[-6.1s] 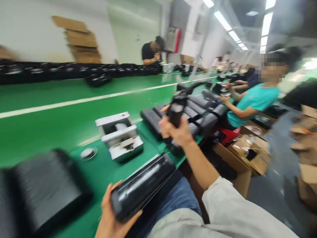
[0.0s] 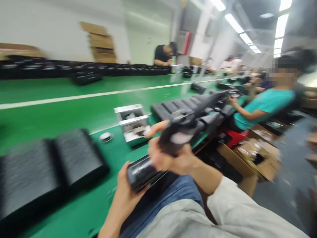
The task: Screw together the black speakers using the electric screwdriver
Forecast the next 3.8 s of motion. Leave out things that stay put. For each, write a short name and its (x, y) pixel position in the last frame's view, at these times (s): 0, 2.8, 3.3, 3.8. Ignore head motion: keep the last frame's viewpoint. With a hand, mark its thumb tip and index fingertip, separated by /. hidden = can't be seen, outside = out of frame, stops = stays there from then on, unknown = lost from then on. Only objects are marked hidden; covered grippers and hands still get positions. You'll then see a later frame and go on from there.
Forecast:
black electric screwdriver: (177, 134) hidden (153, 91) (143, 88)
black speaker with mesh grille: (149, 169) (159, 164) stops
left hand: (151, 179)/(133, 159) (156, 190)/(130, 165) (153, 188)/(128, 164) (152, 189)/(128, 163)

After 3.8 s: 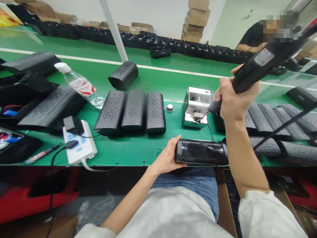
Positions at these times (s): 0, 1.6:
black electric screwdriver: (253, 69) (300, 79)
right hand: (222, 81)/(232, 74) (268, 77)/(284, 66)

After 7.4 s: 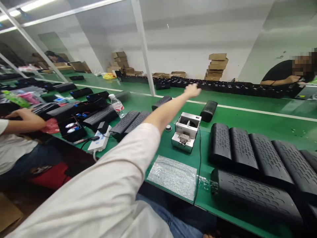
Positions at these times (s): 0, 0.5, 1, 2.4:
black electric screwdriver: hidden hidden (201, 236) (193, 108)
black speaker with mesh grille: (162, 102) (162, 96) (162, 87) (174, 173)

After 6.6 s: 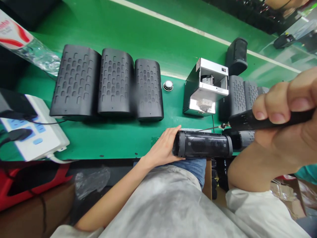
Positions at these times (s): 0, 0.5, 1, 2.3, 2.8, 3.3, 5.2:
black electric screwdriver: hidden hidden outside (286, 94) (276, 72) (270, 59) (294, 123)
black speaker with mesh grille: (203, 145) (202, 145) (202, 146) (200, 145) (190, 140) (189, 144) (202, 143)
left hand: (185, 159)/(183, 126) (183, 158)/(181, 126) (183, 158)/(182, 126) (183, 158)/(182, 126) (184, 148)/(173, 122) (181, 151)/(177, 127) (184, 155)/(181, 127)

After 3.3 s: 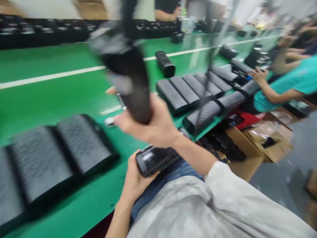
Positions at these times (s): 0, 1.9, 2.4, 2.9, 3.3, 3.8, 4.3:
black electric screwdriver: (130, 79) (176, 106) (178, 105) (158, 84) (144, 68) (169, 86) (187, 99)
black speaker with mesh grille: (161, 156) (166, 150) (167, 150) (166, 150) stops
left hand: (157, 168)/(140, 150) (158, 170)/(141, 149) stops
right hand: (105, 126)/(120, 98) (168, 107)/(174, 96) (167, 107)/(169, 101) (146, 80)/(150, 68) (127, 81)/(130, 67) unknown

